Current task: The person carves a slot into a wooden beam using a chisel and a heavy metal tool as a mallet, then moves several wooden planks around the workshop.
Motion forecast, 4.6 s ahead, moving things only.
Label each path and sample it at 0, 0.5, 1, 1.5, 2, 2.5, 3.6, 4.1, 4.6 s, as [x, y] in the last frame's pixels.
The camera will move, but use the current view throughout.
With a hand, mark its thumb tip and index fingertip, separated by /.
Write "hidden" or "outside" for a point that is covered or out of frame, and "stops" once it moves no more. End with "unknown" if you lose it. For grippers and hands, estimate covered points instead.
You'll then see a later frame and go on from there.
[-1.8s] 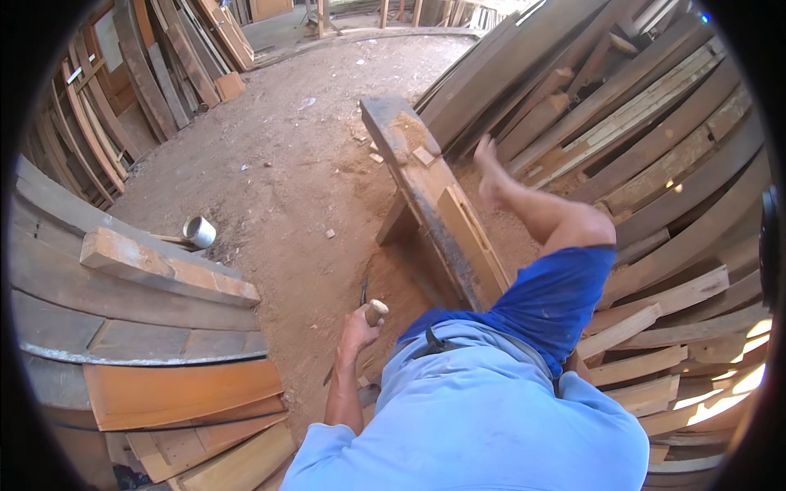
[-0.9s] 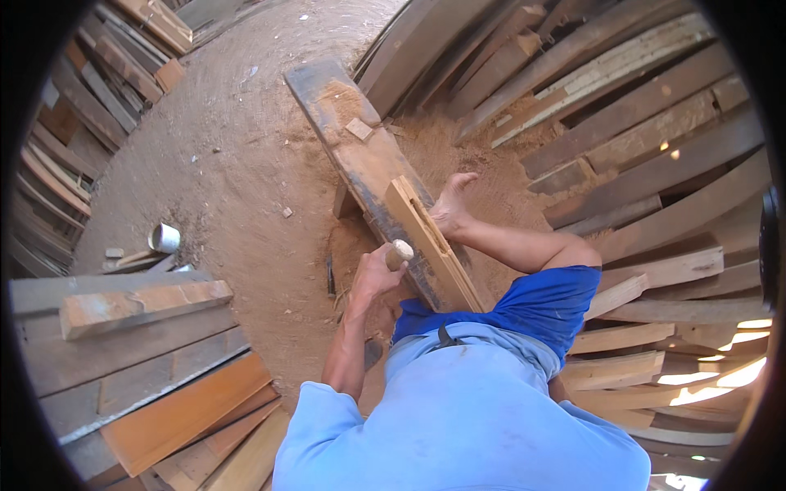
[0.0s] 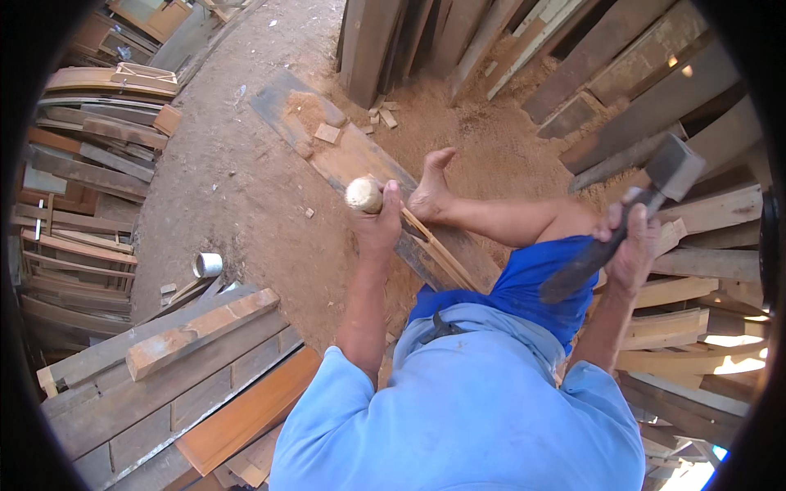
long chisel with light wooden handle: [366, 198] [383, 185] [363, 197] [372, 196] [399, 206] [401, 203] [354, 211] [358, 209] [402, 222]
heavy metal axe with dark handle: [641, 206] [584, 168] [593, 150] [388, 159] [413, 167] [444, 168] [481, 101] [370, 157] [430, 151]
left hand: [390, 187]/[384, 188] [403, 189]/[390, 181] [389, 179]/[379, 183] [397, 175]/[395, 180] [426, 192]/[413, 193] [437, 194]/[429, 190] [380, 190]/[374, 188] [388, 189]/[380, 184] [420, 203]/[416, 198]
right hand: [638, 207]/[626, 195] [568, 184]/[556, 179] [575, 174]/[557, 153] [424, 169]/[420, 150] [442, 163]/[443, 141] [471, 192]/[469, 173] [431, 158]/[449, 145] [410, 158]/[399, 141] [446, 169]/[444, 148]

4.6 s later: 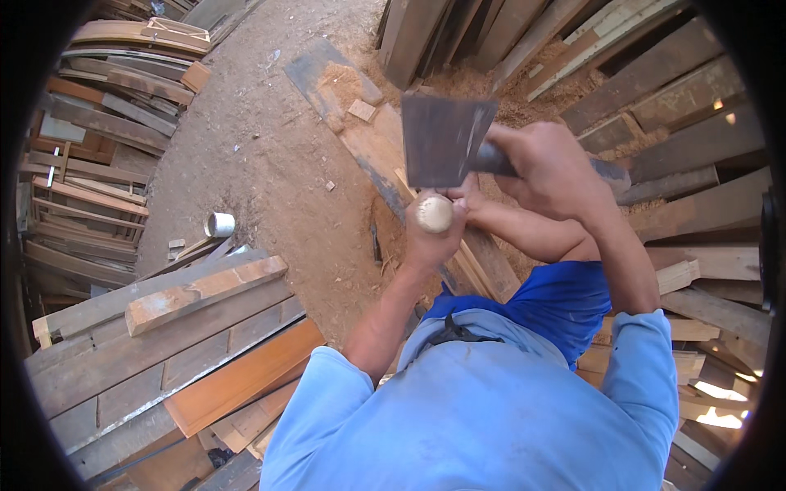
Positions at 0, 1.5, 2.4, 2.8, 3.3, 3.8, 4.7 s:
long chisel with light wooden handle: [434, 215] [469, 223] [493, 295] [435, 199] [369, 147] [437, 184] [369, 132]
heavy metal axe with dark handle: [479, 150] [711, 188] [593, 250] [586, 246] [621, 218] [593, 217] [520, 248]
light wooden beam with carved slot: [462, 252] [462, 252] [462, 252] [462, 252] [462, 252] [462, 252] [452, 234]
left hand: [455, 199]/[452, 193] [495, 207]/[491, 193] [521, 324]/[523, 319] [464, 214]/[453, 184] [400, 131]/[383, 128] [468, 172]/[458, 163] [387, 112]/[380, 115]
right hand: [493, 172]/[494, 150] [607, 183]/[614, 157] [563, 256]/[572, 254] [556, 255]/[565, 251] [569, 233]/[580, 228] [515, 189]/[524, 169] [483, 246]/[492, 242]

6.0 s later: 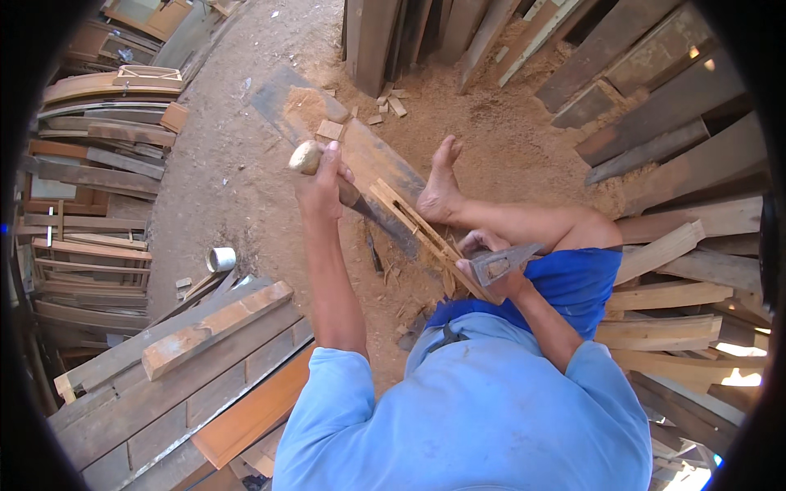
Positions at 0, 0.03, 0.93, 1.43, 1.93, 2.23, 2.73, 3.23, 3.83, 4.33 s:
long chisel with light wooden handle: [340, 188] [339, 188] [344, 186] [346, 174] [348, 161] [346, 148] [358, 153] [365, 176] [374, 181] [336, 173]
heavy metal axe with dark handle: [497, 266] [497, 265] [374, 125] [331, 100] [354, 91] [317, 44] [365, 108] [496, 261] [502, 260] [501, 251]
left hand: [333, 144]/[328, 151] [330, 144]/[326, 151] [359, 159]/[352, 161] [364, 156]/[356, 158] [358, 144]/[351, 144] [351, 127]/[350, 132] [359, 132]/[355, 133] [355, 143]/[359, 151] [371, 153]/[368, 158] [327, 152]/[316, 148]
right hand: [459, 259]/[471, 253] [459, 260]/[471, 254] [385, 150]/[389, 126] [351, 134]/[361, 114] [376, 125]/[376, 100] [344, 79]/[354, 65] [374, 111]/[380, 92] [455, 257]/[463, 254] [462, 259]/[470, 254] [460, 247]/[466, 239]

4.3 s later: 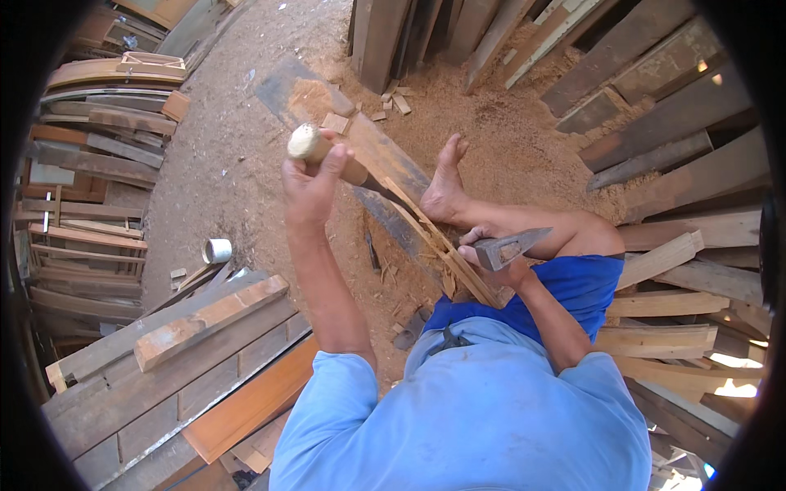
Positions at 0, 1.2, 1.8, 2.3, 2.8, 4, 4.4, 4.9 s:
long chisel with light wooden handle: [344, 166] [346, 150] [358, 160] [366, 165] [374, 174] [389, 191] [387, 188] [354, 188]
heavy metal axe with dark handle: [505, 252] [384, 39] [328, 46] [331, 61] [342, 81] [513, 260] [516, 253] [520, 253]
light wooden beam with carved slot: [440, 242] [419, 243] [419, 243] [419, 243] [419, 243] [448, 250] [445, 253] [441, 246]
left hand: [335, 144]/[324, 140] [351, 130]/[344, 135] [358, 131]/[356, 137] [355, 138]/[353, 142] [362, 141]/[359, 145] [367, 158]/[361, 163] [357, 146]/[358, 154] [338, 154]/[336, 162]
right hand: [464, 247]/[470, 239] [359, 71]/[377, 54] [340, 76]/[354, 59] [350, 97]/[370, 75] [367, 119]/[377, 98] [474, 258]/[482, 252] [478, 250]/[486, 244] [478, 250]/[486, 244]

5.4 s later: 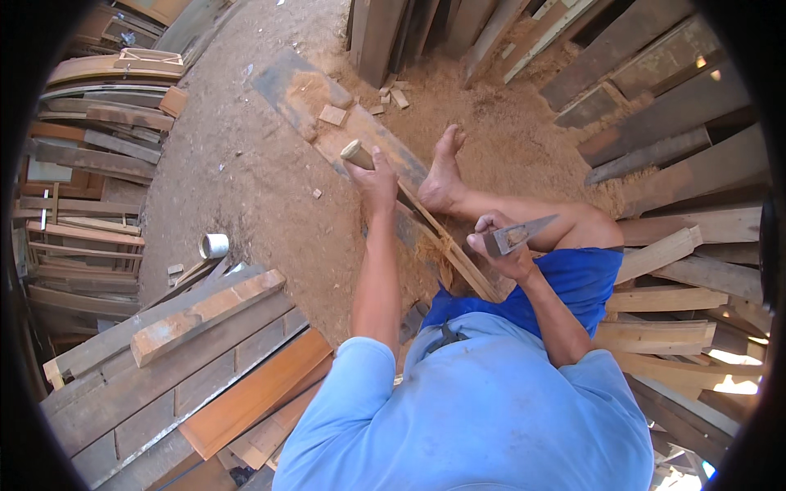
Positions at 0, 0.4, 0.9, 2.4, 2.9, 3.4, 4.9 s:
long chisel with light wooden handle: [387, 182] [381, 184] [375, 206] [418, 207] [471, 238] [490, 286] [376, 309]
heavy metal axe with dark handle: [510, 238] [508, 230] [521, 228] [639, 236] [530, 199] [569, 221] [445, 208]
light wooden beam with carved slot: [445, 243] [441, 252] [441, 252] [441, 252] [441, 252] [441, 252] [429, 234]
left hand: [375, 148]/[359, 150] [371, 144]/[359, 154] [414, 180]/[406, 174] [447, 202]/[441, 198] [490, 260]/[493, 243] [512, 305]/[514, 300] [389, 306]/[391, 301]
right hand: [471, 238]/[480, 232] [473, 233]/[481, 225] [479, 228]/[488, 224] [577, 199]/[593, 167] [499, 238]/[507, 200] [527, 239]/[541, 224] [441, 233]/[449, 222]

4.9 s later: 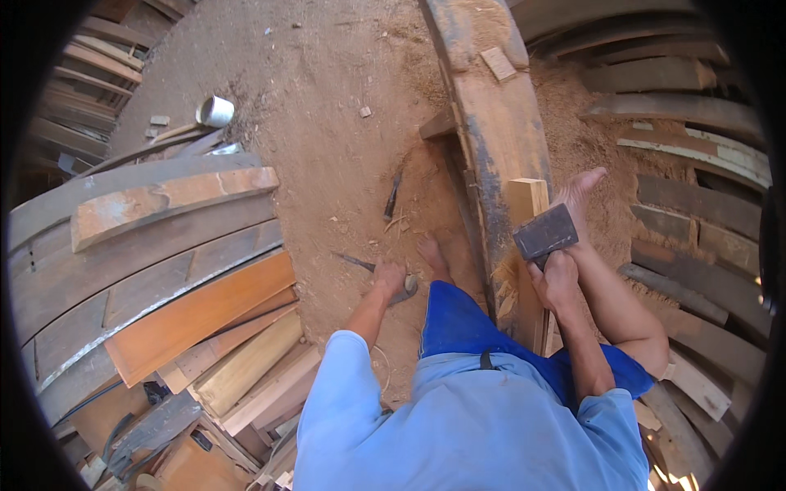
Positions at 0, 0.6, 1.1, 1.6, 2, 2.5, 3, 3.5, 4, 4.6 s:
long chisel with light wooden handle: [375, 270] [423, 205] [427, 198] [427, 198] [427, 198] [427, 198] [427, 198] hidden hidden hidden
wide chisel with dark handle: [392, 199] [392, 199] [392, 199] [392, 200] [408, 230] [397, 212] [421, 212] [529, 208] [595, 182] [578, 164]
heavy metal axe with dark handle: [547, 241] [552, 236] [578, 269] [614, 299] [573, 269] [536, 225] [554, 233] [621, 333] [682, 367] [711, 369]
light wooden beam with carved slot: [529, 264] [525, 246] [536, 245] [579, 283] [541, 248] [527, 255] [528, 256] [560, 303] stops
left hand: [398, 278]/[399, 273] [436, 233]/[437, 224] [407, 233]/[403, 226] [401, 224]/[400, 221] [418, 231]/[422, 231] [384, 207]/[397, 197] [427, 219]/[424, 197] [582, 227]/[584, 220] [631, 209]/[621, 213] [610, 186]/[600, 189]
right hand: [530, 262]/[541, 255] [540, 257]/[546, 244] [553, 280]/[562, 269] [576, 309]/[585, 300] [551, 283]/[558, 272] [530, 250]/[544, 240] [533, 242]/[545, 239] [604, 341]/[600, 339] [659, 377]/[661, 365] [692, 371]/[690, 365]

